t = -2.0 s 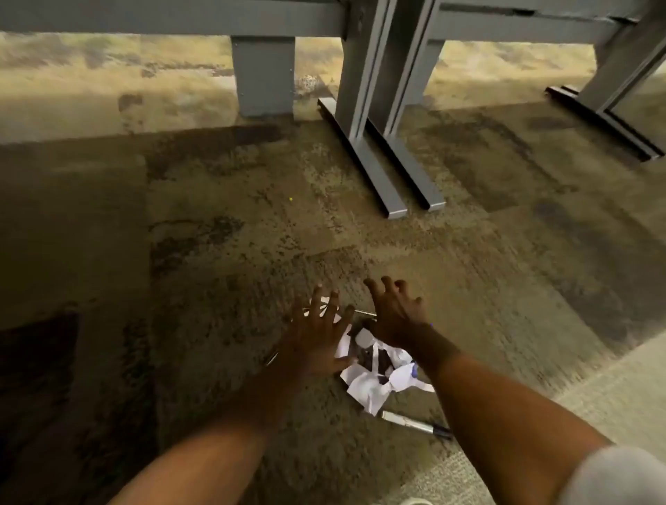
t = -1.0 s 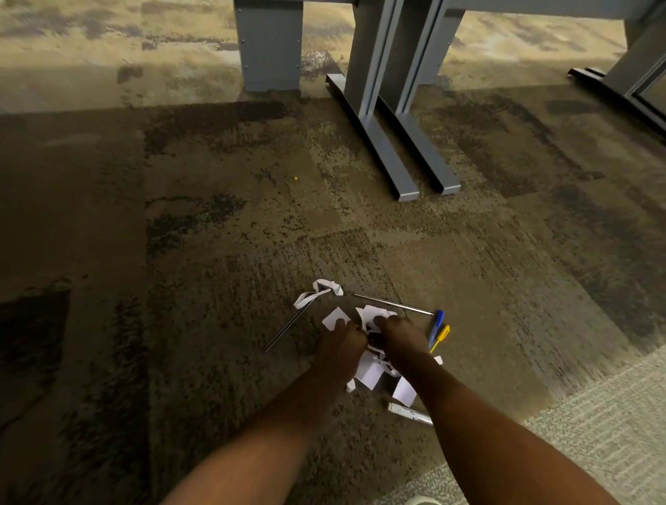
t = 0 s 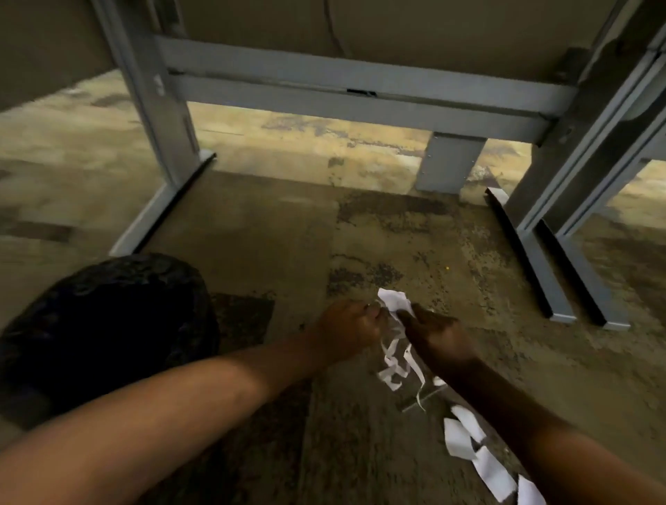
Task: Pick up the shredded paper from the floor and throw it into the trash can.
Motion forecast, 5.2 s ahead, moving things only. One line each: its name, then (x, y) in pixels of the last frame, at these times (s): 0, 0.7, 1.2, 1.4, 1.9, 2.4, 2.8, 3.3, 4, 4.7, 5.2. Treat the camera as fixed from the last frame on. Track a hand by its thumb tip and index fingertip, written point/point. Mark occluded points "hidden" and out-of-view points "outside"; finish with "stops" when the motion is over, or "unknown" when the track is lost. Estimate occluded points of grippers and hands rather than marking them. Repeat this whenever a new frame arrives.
bunch of shredded paper strips: (396, 333) (83, 214) (130, 343) (150, 363) stops
twisted white paper strip: (460, 378) (460, 378) (460, 378) (460, 378) (460, 378) (460, 378) (460, 378) (468, 390) (503, 426) hidden hidden
bunch of white paper scraps: (462, 432) (462, 432) (462, 432) (462, 432) (462, 432) (462, 432) (462, 432) (458, 441) (548, 452) (542, 454) (536, 450)
square white paper scrap: (494, 474) (494, 474) (494, 474) (494, 474) (494, 474) (494, 474) (494, 474) (494, 474) (494, 474) (508, 496) (515, 501)
left hand: (366, 327)/(373, 321) outside/(27, 159) (64, 348)/(90, 301) (82, 339)/(103, 284) (307, 299)/(318, 233) (462, 344)/(467, 321) (454, 404)/(459, 370) (462, 389)/(466, 378) (477, 433)/(489, 426) outside/(472, 483) (476, 495)/(479, 484)
right hand: (414, 326)/(403, 307) (79, 166)/(64, 154) (104, 331)/(97, 295) (113, 325)/(110, 284) (352, 271)/(362, 235) (514, 346)/(515, 320) (490, 411)/(491, 382) (454, 460)/(456, 411) (529, 475)/(527, 456) (530, 471)/(541, 456) (537, 470)/(537, 457)

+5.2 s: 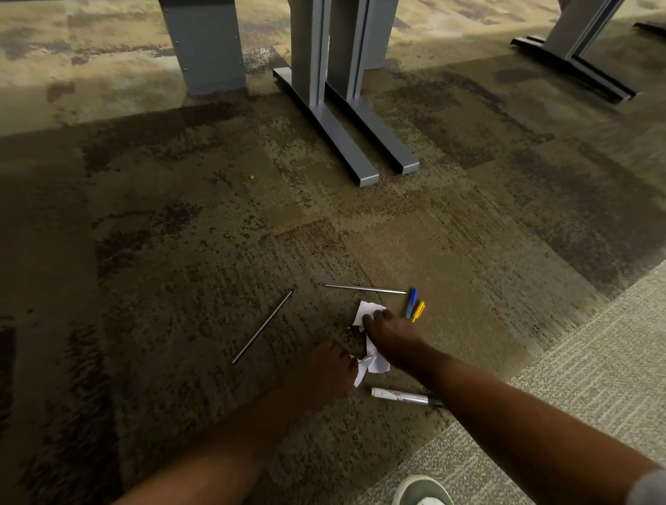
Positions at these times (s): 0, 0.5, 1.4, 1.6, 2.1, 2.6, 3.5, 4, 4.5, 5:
bunch of white paper scraps: (367, 313) (324, 292) outside outside hidden hidden hidden hidden hidden hidden
square white paper scrap: (362, 369) (337, 338) outside outside hidden hidden hidden hidden hidden hidden
rectangular white paper scrap: (378, 358) (378, 358) (378, 358) (378, 358) (378, 358) (378, 358) (378, 358) (370, 341) (260, 262) outside
left hand: (335, 383)/(334, 372) (325, 334)/(308, 347) outside outside outside outside (363, 346)/(372, 314) (345, 352)/(358, 320) (238, 293)/(235, 247) outside
right hand: (375, 329)/(373, 317) (365, 326)/(342, 297) outside outside outside outside (388, 374)/(383, 346) (382, 377)/(384, 364) (269, 286)/(274, 274) outside

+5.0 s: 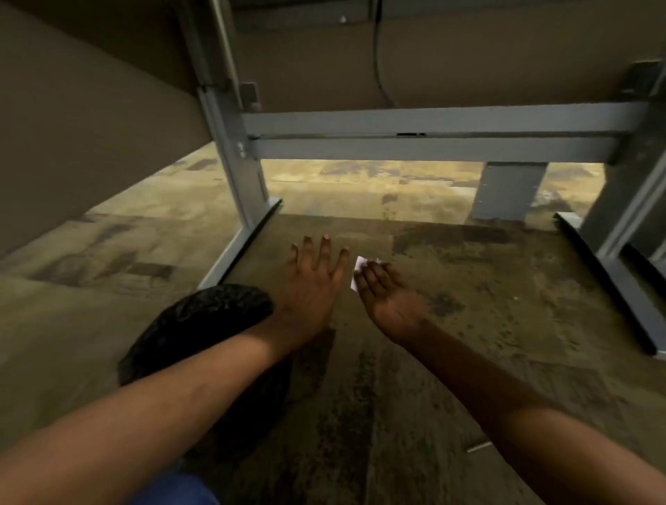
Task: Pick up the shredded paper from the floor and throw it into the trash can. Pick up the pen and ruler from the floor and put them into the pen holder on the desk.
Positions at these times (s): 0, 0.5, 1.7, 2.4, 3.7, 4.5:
rectangular white paper scrap: (359, 273) (217, 308) hidden hidden hidden hidden
thin silver pen: (479, 448) (479, 448) (479, 448) (479, 448) hidden (497, 447)
thin silver pen: outside outside outside outside (535, 444) (551, 456)
left hand: (330, 288)/(341, 246) (209, 315)/(203, 283) (497, 355)/(498, 322) (513, 450)/(513, 415) (480, 445)/(472, 444) (489, 462)/(490, 451)
right hand: (366, 277)/(368, 271) (229, 322)/(226, 307) outside (640, 479)/(633, 465) (509, 472)/(507, 472) outside

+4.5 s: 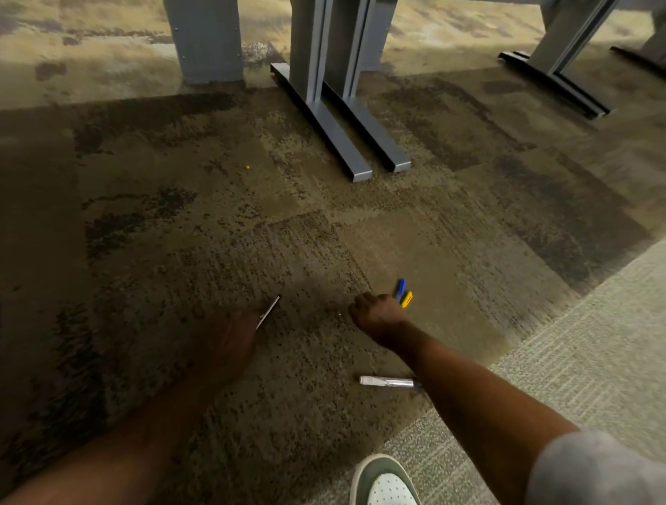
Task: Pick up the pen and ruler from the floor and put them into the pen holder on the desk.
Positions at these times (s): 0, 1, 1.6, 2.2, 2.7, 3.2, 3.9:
thin silver pen: (264, 315) (267, 334) (211, 324) outside hidden hidden hidden
thin silver pen: (267, 312) (271, 330) (212, 321) hidden hidden hidden hidden
blue and yellow pens: (402, 298) (377, 316) (303, 298) hidden hidden hidden hidden
left hand: (245, 340)/(245, 330) (253, 336)/(251, 333) (214, 353)/(219, 325) outside unknown
right hand: (367, 318)/(368, 317) (380, 325)/(384, 325) (301, 302)/(299, 297) (8, 39)/(19, 40) unknown

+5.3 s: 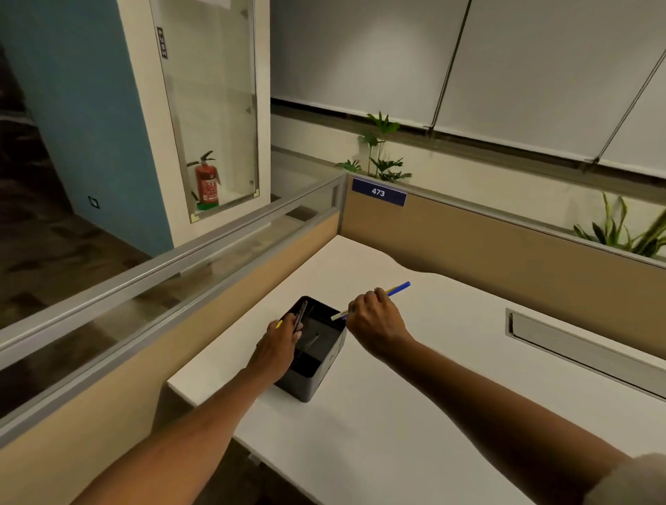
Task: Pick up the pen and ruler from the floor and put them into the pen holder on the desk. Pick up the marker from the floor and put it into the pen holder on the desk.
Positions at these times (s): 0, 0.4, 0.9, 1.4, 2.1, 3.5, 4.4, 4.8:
thin silver pen: (299, 317) (306, 342) stops
thin silver pen: (302, 314) (310, 343) stops
blue and yellow pens: (371, 301) (363, 292) (357, 296) (358, 303) hidden hidden hidden hidden
left hand: (296, 329)/(297, 326) (300, 351)/(297, 331) (306, 346)/(296, 330) (313, 330)/(300, 324) (337, 326)/(312, 303) outside outside outside
right hand: (371, 324)/(375, 318) (365, 311)/(367, 306) (359, 314)/(357, 312) (345, 325)/(345, 317) (336, 330)/(340, 299) outside outside outside

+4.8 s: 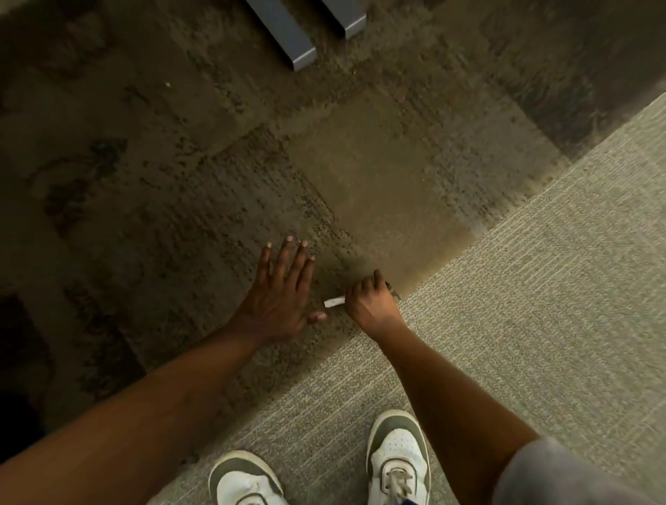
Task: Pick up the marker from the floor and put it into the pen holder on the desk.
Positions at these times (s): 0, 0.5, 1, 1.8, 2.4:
left hand: (327, 307)/(305, 253) (299, 160)/outside unknown
right hand: (366, 305)/(371, 305) (419, 131)/(425, 152) unknown

